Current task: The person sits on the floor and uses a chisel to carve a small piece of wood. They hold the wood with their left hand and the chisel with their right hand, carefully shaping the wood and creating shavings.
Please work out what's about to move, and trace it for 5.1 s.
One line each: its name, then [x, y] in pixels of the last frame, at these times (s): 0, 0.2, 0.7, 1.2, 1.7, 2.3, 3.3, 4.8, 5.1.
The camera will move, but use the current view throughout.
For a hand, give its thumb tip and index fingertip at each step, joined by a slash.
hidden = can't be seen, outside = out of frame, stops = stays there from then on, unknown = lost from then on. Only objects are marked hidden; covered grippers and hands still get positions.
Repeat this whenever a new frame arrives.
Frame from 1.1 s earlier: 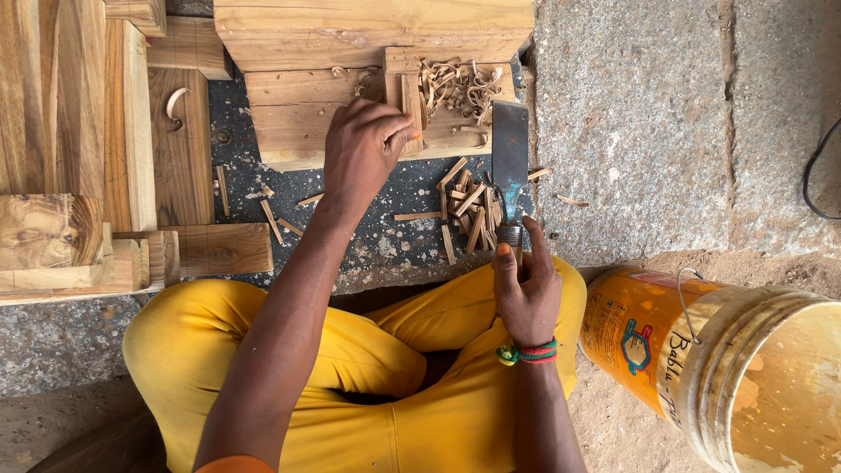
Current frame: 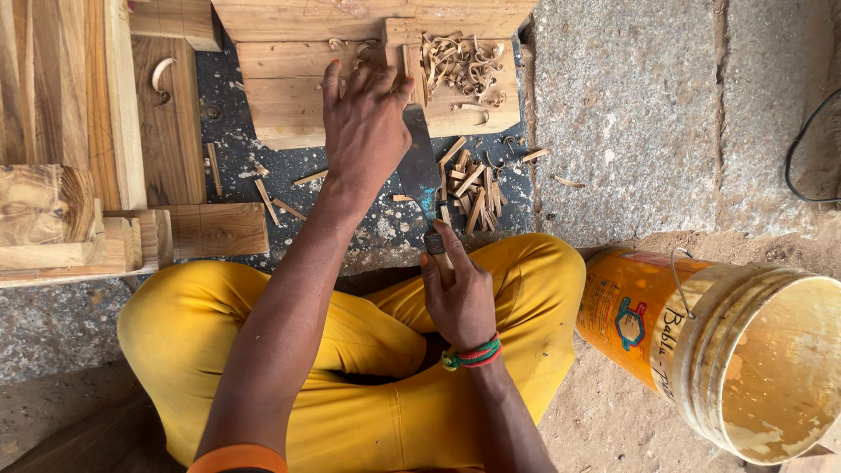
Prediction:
right hand: [424, 257]/[440, 222] [424, 256]/[439, 221] [423, 255]/[438, 220] [426, 253]/[438, 220] [444, 243]/[454, 216] [432, 243]/[439, 215] [427, 254]/[436, 227] [427, 247]/[436, 220] [430, 244]/[437, 218]

